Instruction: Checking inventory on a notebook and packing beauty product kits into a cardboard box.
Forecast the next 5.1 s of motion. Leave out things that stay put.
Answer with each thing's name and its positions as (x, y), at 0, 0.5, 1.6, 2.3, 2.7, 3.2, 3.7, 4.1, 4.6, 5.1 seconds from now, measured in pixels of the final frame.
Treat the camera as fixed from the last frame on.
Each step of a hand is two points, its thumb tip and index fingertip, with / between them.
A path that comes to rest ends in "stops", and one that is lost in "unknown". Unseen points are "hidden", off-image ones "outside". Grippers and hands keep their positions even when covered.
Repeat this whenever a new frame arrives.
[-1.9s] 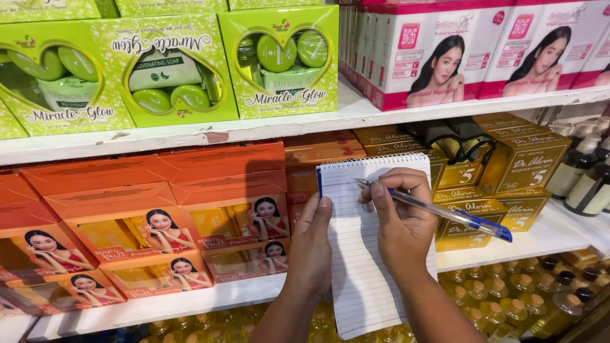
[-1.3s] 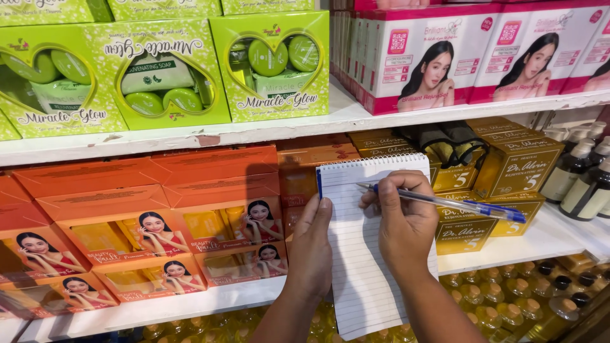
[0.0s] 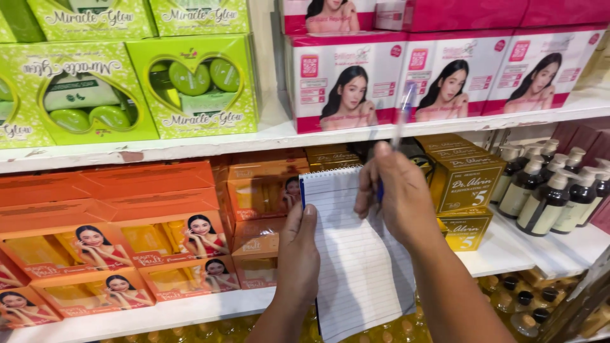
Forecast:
spiral lined notebook: (355, 250) (417, 222) (415, 196) (262, 186) (227, 197) (214, 200) (209, 200) (209, 199) (226, 205) (313, 198)
blue and clear ballpoint pen: (394, 148) (476, 129) (494, 101) (317, 106) (274, 111) (259, 105) (255, 104) (261, 103) (273, 102) (386, 77)
left hand: (309, 207)/(324, 196) (384, 180)/(382, 156) (362, 153)/(353, 125) (205, 150)/(227, 136) (177, 160)/(201, 149) (168, 160)/(196, 155) (162, 161)/(189, 152) (159, 160)/(189, 153) (178, 163)/(204, 151) (264, 155)/(283, 140)
right hand: (386, 146)/(376, 178) (463, 158)/(487, 118) (471, 152)/(497, 105) (305, 159)/(327, 123) (262, 163)/(290, 132) (247, 160)/(268, 137) (248, 159)/(266, 137) (252, 157)/(272, 136) (263, 156)/(284, 135) (368, 136)/(393, 115)

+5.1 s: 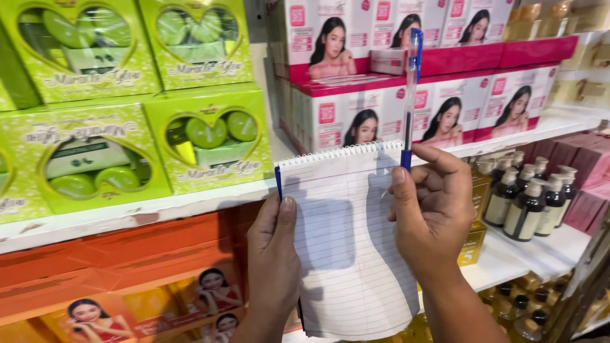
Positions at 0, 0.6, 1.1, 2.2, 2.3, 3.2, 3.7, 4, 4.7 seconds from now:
spiral lined notebook: (348, 240) (462, 225) (512, 219) (475, 240) (473, 243) (435, 248) (436, 253) (441, 254) (442, 256)
blue and clear ballpoint pen: (410, 114) (533, 95) (599, 92) (588, 172) (567, 198) (479, 205) (481, 218) (483, 229) (491, 216)
left hand: (289, 200)/(304, 181) (396, 193)/(403, 180) (436, 187)/(437, 173) (420, 197)/(423, 188) (421, 202)/(424, 191) (385, 215)/(394, 209) (385, 218)/(394, 207) (389, 219)/(396, 207) (391, 221)/(403, 215)
right hand: (398, 172)/(420, 150) (515, 150)/(537, 126) (578, 151)/(603, 124) (530, 185)/(518, 171) (512, 186)/(498, 176) (416, 200)/(426, 194) (414, 211)/(433, 212) (413, 213)/(432, 217) (433, 207)/(445, 208)

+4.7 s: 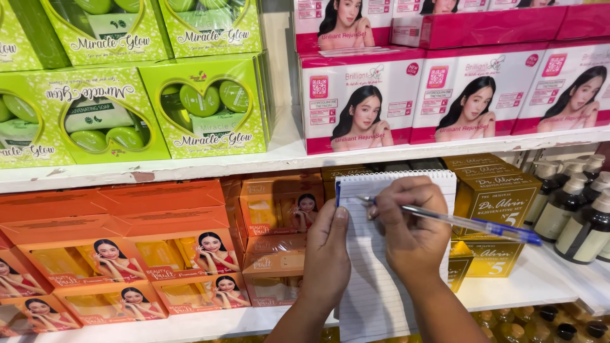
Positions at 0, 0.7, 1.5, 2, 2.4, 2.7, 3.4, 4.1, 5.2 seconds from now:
blue and clear ballpoint pen: (446, 219) (442, 232) (445, 243) (450, 244) (456, 244) (472, 241) (452, 249) (464, 249) (473, 248)
left hand: (344, 209)/(362, 206) (344, 212)/(359, 197) (345, 215)/(360, 203) (346, 215)/(362, 203) (348, 216)/(364, 202) (345, 216)/(361, 204) (343, 215)/(357, 201) (346, 216)/(363, 204) (357, 220)/(363, 204)
right hand: (383, 200)/(397, 203) (365, 211)/(381, 213) (371, 215)/(389, 218) (376, 214)/(394, 221) (377, 217)/(396, 225) (392, 213)/(411, 218) (377, 219)/(396, 223) (388, 216)/(405, 221) (386, 217)/(410, 220)

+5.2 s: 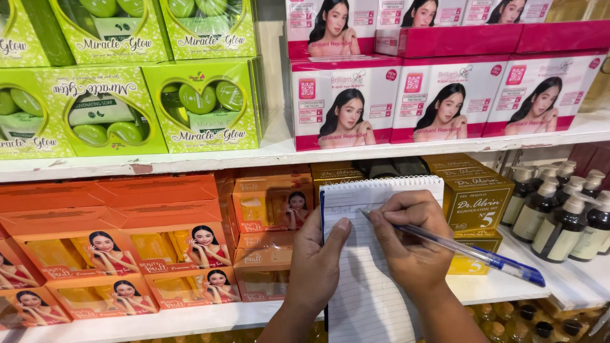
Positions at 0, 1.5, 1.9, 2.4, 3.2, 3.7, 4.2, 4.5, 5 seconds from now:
blue and clear ballpoint pen: (452, 246) (449, 241) (459, 242) (456, 241) (463, 234) (457, 243) (458, 241) (461, 241) (472, 242)
right hand: (373, 217)/(394, 220) (375, 212)/(393, 219) (382, 213)/(402, 219) (381, 209)/(401, 220) (394, 206)/(413, 210) (385, 212)/(401, 219) (388, 213)/(405, 218) (389, 213)/(405, 220) (397, 211)/(415, 218)

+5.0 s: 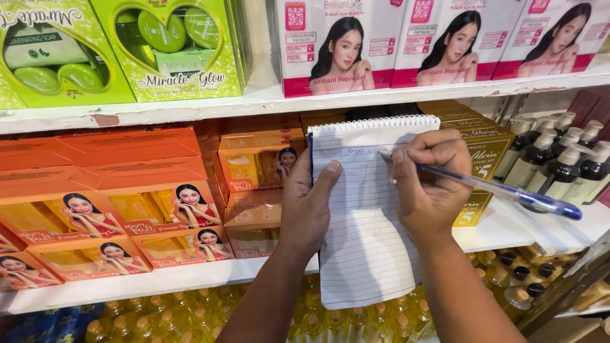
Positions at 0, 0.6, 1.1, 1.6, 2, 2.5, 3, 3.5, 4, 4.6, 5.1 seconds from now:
spiral lined notebook: (370, 212) (363, 200) (358, 213) (342, 221) (345, 227) (351, 223) (354, 222) (356, 222) (359, 221) (361, 225) (360, 226)
blue and clear ballpoint pen: (479, 184) (487, 136) (459, 140) (475, 189) (443, 220) (469, 203) (460, 207) (465, 206) (472, 202) (473, 202) (486, 200)
left hand: (335, 163)/(340, 147) (316, 157)/(321, 139) (329, 167)/(326, 151) (319, 179)/(318, 165) (325, 187)/(325, 170) (330, 184)/(329, 169) (334, 181)/(333, 163) (336, 180)/(334, 162) (338, 181)/(338, 165) stops
right hand: (398, 154)/(418, 160) (480, 125)/(435, 139) (448, 134)/(406, 134) (446, 173)/(406, 157) (367, 178)/(387, 181) (394, 168)/(412, 168) (383, 169)/(403, 173) (384, 167)/(405, 172) (391, 165)/(410, 168) (392, 167)/(409, 173) (403, 166)/(424, 172)

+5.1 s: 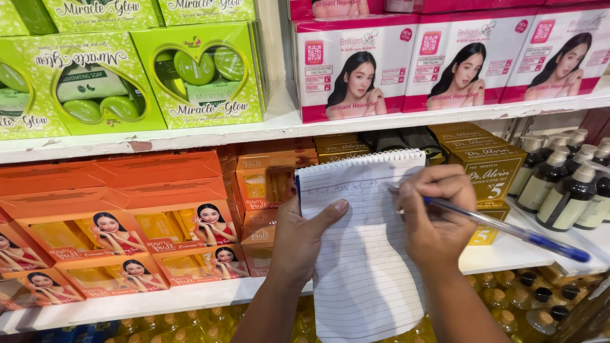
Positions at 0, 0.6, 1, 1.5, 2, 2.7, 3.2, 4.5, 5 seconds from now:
spiral lined notebook: (365, 246) (367, 243) (367, 242) (367, 242) (365, 240) (369, 247) (376, 245) (386, 244) (387, 245)
blue and clear ballpoint pen: (486, 221) (481, 223) (485, 223) (488, 222) (499, 217) (402, 165) (443, 181) (429, 219) (437, 219)
left hand: (344, 205)/(342, 191) (344, 203)/(344, 186) (343, 203)/(342, 186) (346, 204)/(344, 187) (344, 203)/(343, 185) (356, 204)/(354, 188) (331, 194)/(344, 182) (341, 194)/(350, 173) (342, 194)/(352, 174)
right hand: (405, 188)/(425, 194) (401, 188)/(419, 191) (403, 189)/(424, 192) (405, 189)/(422, 191) (413, 181)/(432, 191) (389, 167)/(373, 169) (414, 172)/(391, 177) (365, 193)/(382, 198) (370, 191)/(388, 199)

